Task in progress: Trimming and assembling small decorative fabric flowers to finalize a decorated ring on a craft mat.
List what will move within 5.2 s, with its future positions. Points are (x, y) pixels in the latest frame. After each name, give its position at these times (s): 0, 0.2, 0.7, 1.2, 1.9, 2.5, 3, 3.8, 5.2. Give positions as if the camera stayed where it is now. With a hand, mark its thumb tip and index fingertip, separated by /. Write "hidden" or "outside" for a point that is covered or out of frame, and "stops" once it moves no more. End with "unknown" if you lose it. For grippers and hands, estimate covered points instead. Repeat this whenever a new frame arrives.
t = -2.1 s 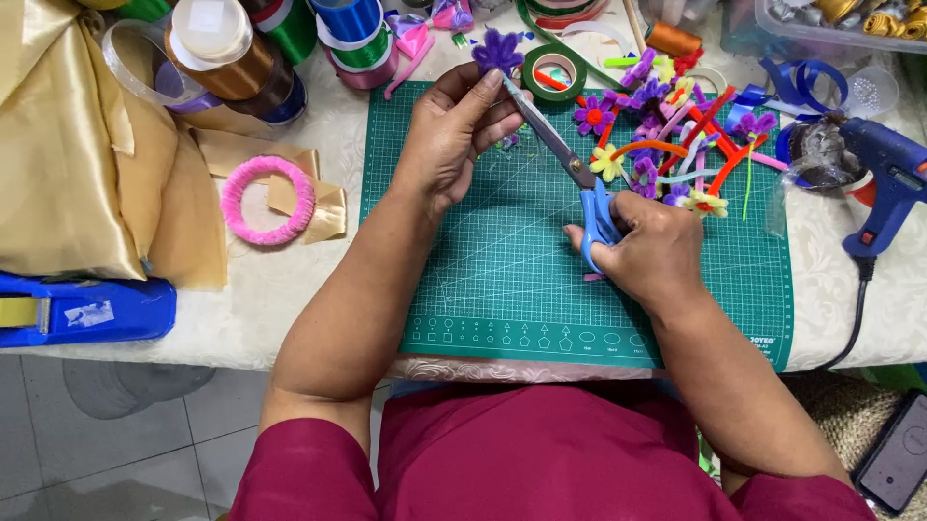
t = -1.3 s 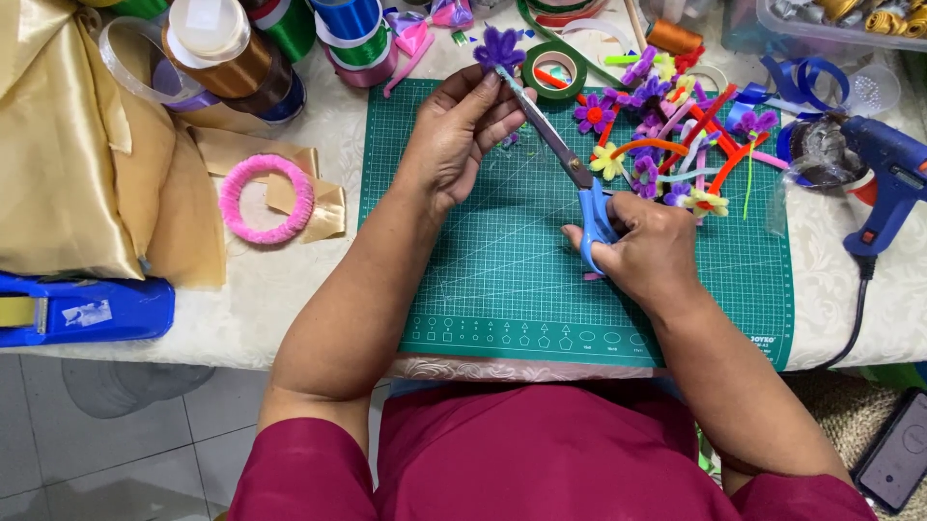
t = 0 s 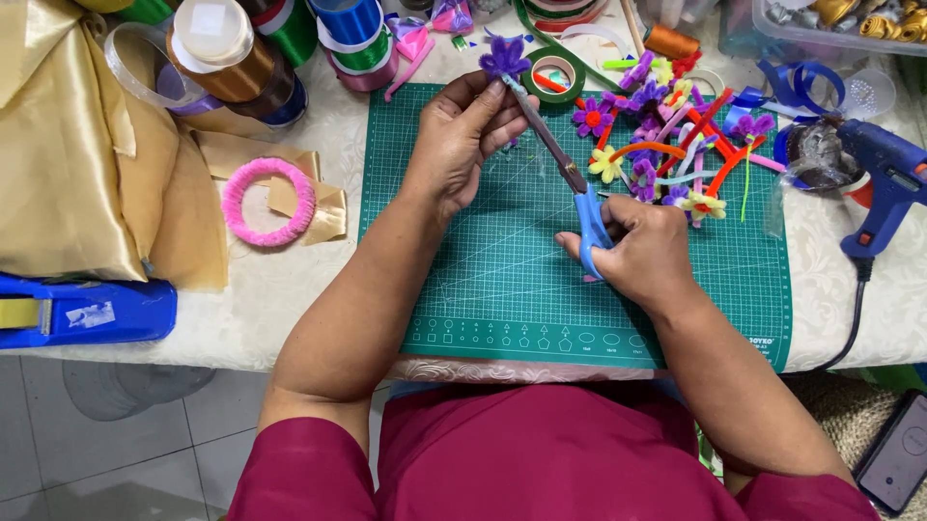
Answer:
blue-handled scissors: (574, 177) (573, 175) (576, 173) (576, 171) (584, 157) (584, 155) (624, 131) (613, 136) (579, 162)
purple flower with light blue stem: (504, 59) (505, 60) (508, 58) (510, 59) (473, 140) (480, 157) (490, 138) (506, 106) (472, 47)
left hand: (502, 85)/(509, 81) (502, 87)/(511, 78) (501, 84)/(503, 77) (524, 99)/(508, 82) (481, 137)/(453, 97) (503, 87)/(494, 94) (537, 140)/(519, 136) (493, 128)/(491, 122) (497, 64)/(492, 72)
right hand: (562, 239)/(613, 244) (562, 237)/(614, 244) (567, 233)/(611, 240) (566, 233)/(608, 240) (589, 213)/(627, 218) (615, 208)/(640, 192) (638, 192)/(662, 179) (625, 197)/(646, 184) (597, 218)/(625, 210)

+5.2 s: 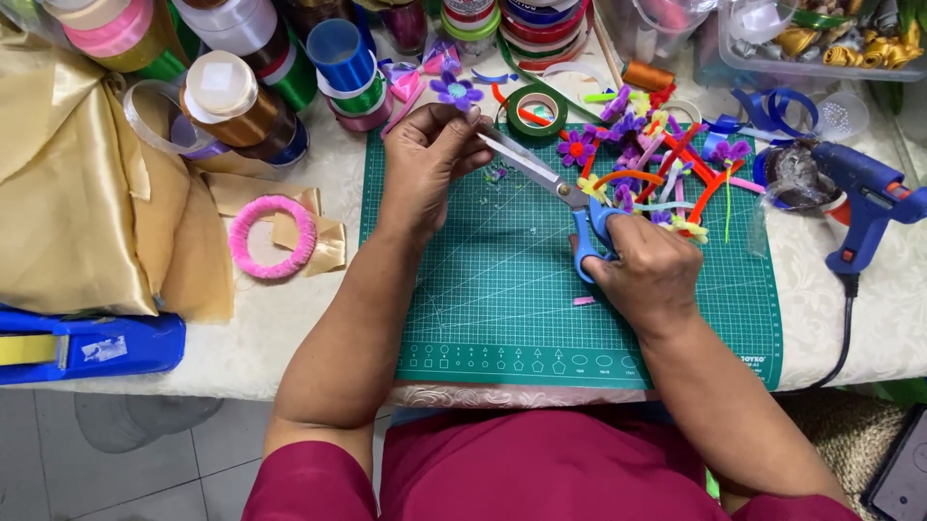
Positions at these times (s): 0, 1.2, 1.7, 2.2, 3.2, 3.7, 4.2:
purple flower with light blue stem: (456, 93) (463, 95) (464, 98) (470, 102) (473, 106) (473, 107) (442, 90)
left hand: (480, 107)/(476, 114) (475, 114)/(478, 118) (476, 117)/(479, 121) (482, 120)/(485, 124) (484, 124)/(483, 132) (484, 124)/(485, 132) (456, 104)/(463, 98)
right hand: (585, 244)/(611, 236) (587, 229)/(618, 251) (579, 238)/(618, 255) (578, 240)/(615, 255) (577, 239)/(614, 256) (584, 236)/(617, 258) (565, 255)/(602, 252)

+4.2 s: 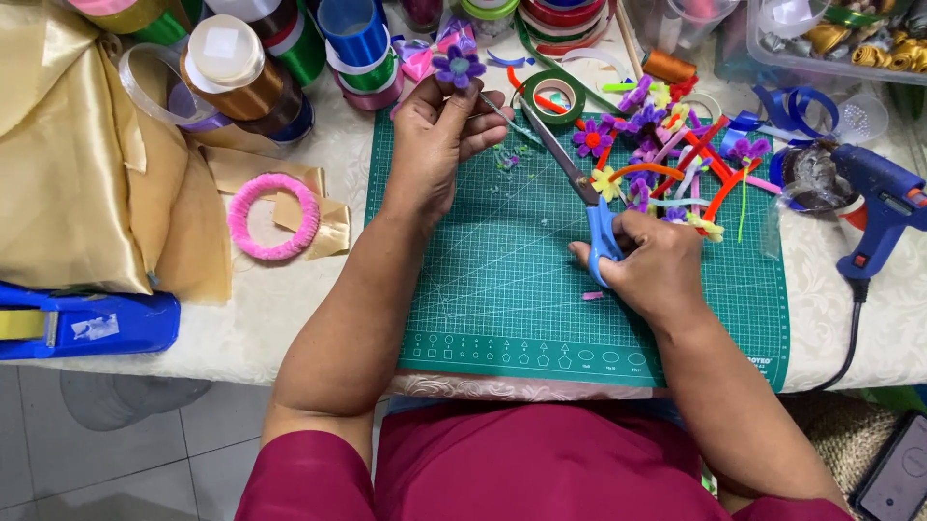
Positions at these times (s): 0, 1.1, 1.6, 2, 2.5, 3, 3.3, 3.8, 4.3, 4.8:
blue-handled scissors: (582, 184) (629, 150) (642, 145) (652, 144) (655, 145) (584, 187) (577, 182) (572, 187) (571, 187) (586, 181)
purple flower with light blue stem: (459, 68) (543, 136) (549, 141) (531, 134) (549, 140) (450, 58) (420, 39) (441, 44) stops
left hand: (474, 84)/(480, 79) (571, 161)/(563, 147) (584, 168)/(574, 158) (563, 160)/(557, 150) (575, 180)/(576, 156) (504, 102)/(498, 74) (472, 84)/(467, 60) (479, 94)/(481, 72) (484, 97)/(486, 73) (487, 97)/(488, 70)
right hand: (574, 248)/(613, 246) (582, 230)/(592, 217) (586, 217)/(604, 206) (590, 215)/(605, 203) (592, 217)/(601, 198) (562, 259)/(584, 253) (572, 241)/(617, 239) (576, 236)/(622, 247) (579, 236)/(621, 246) (574, 254)/(598, 255)

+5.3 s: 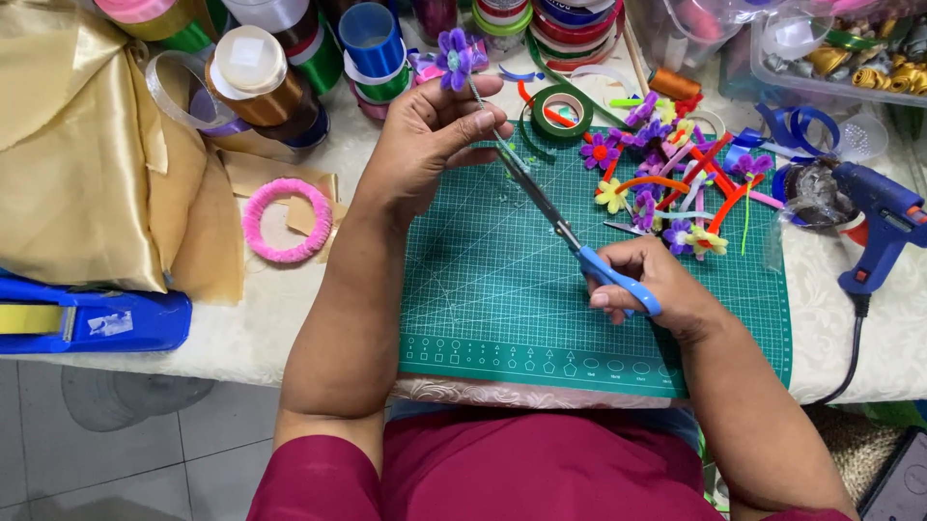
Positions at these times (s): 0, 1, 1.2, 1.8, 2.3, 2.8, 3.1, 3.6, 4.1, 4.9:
blue-handled scissors: (563, 230) (591, 203) (587, 201) stops
purple flower with light blue stem: (455, 61) (438, 40) (432, 42) (435, 55) (436, 57) (436, 58) (435, 59) (451, 67) (452, 68) (463, 71)
left hand: (495, 115)/(498, 84) (473, 93)/(478, 70) (471, 91)/(473, 72) (478, 93)/(480, 84) (478, 94)/(479, 85) (479, 94)/(481, 84) (478, 93)/(482, 84) (492, 103)/(496, 93) (494, 103)/(497, 93) (502, 108)/(503, 97)
right hand: (586, 305)/(603, 303) (577, 273)/(623, 273) (578, 253)/(627, 259) (585, 242)/(627, 255) stops

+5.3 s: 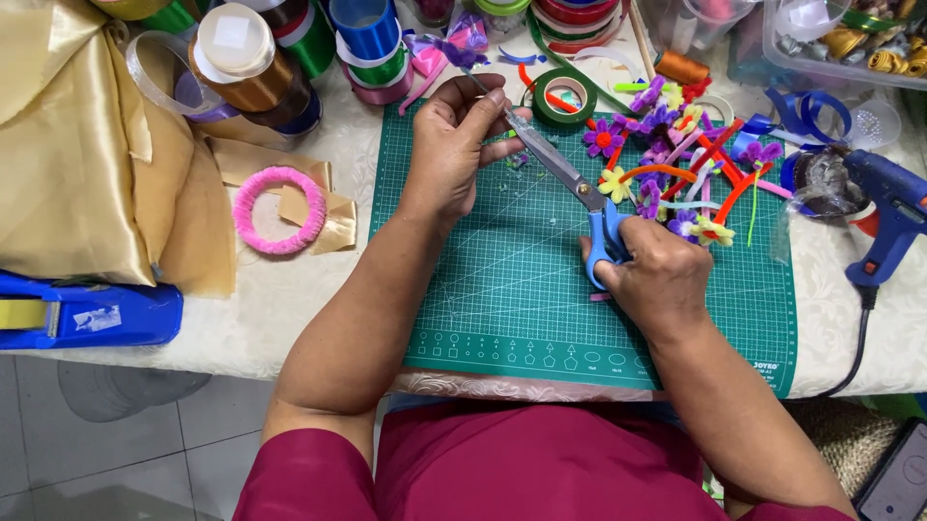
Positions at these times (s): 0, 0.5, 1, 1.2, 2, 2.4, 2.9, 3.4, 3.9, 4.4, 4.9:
blue-handled scissors: (584, 188) (586, 186) (588, 185) (589, 185) (589, 188) (633, 166) (656, 157) (674, 156) (668, 155) (665, 153) (673, 151)
purple flower with light blue stem: (461, 55) (459, 49) (463, 48) (462, 48) (445, 48) (485, 63) (578, 140) (581, 135) (578, 139) (579, 146) (552, 123)
left hand: (499, 92)/(502, 82) (504, 92)/(501, 79) (506, 93)/(503, 81) (506, 93)/(503, 81) (495, 85)/(489, 60) (531, 110)/(523, 76) (608, 192)/(607, 151) (610, 200)/(605, 177) (607, 191)/(600, 186) (610, 193)/(605, 189) (593, 168)/(587, 165)
right hand: (588, 238)/(629, 255) (589, 236)/(633, 244) (600, 226)/(634, 248) (604, 224)/(635, 248) (572, 263)/(605, 265) (594, 238)/(610, 233) (600, 232)/(614, 217) (612, 222)/(627, 209) (607, 226)/(624, 211) (606, 227)/(619, 213) (606, 224)/(624, 207)

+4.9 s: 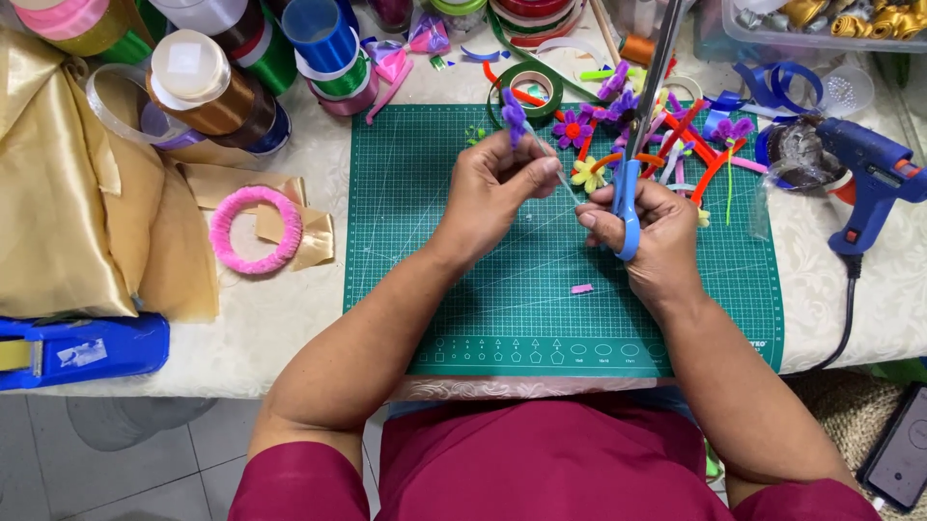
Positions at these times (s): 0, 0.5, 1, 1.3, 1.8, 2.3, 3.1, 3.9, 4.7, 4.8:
blue-handled scissors: (637, 137) (646, 141) (641, 139) (643, 140) (644, 139) (644, 139) (645, 140) (596, 160) (558, 183) (558, 183)
purple flower with light blue stem: (514, 120) (529, 129) (527, 128) (524, 129) (525, 127) (528, 128) (525, 128) (476, 77) (486, 63) (488, 63)
left hand: (559, 161)/(553, 159) (560, 161)/(562, 171) (560, 158)/(561, 166) (559, 160)/(564, 164) (571, 172)/(567, 174) (552, 151)/(553, 150) (563, 163)/(562, 163) (511, 116)/(512, 109) (508, 123)/(515, 90) (511, 122)/(518, 88)
right hand: (578, 216)/(596, 197) (583, 217)/(601, 200) (581, 216)/(598, 197) (582, 217)/(598, 199) (584, 215)/(600, 198) (584, 215)/(601, 199) (581, 217)/(600, 198) (566, 226)/(585, 219) (547, 251)/(582, 250) (547, 250)/(587, 251)

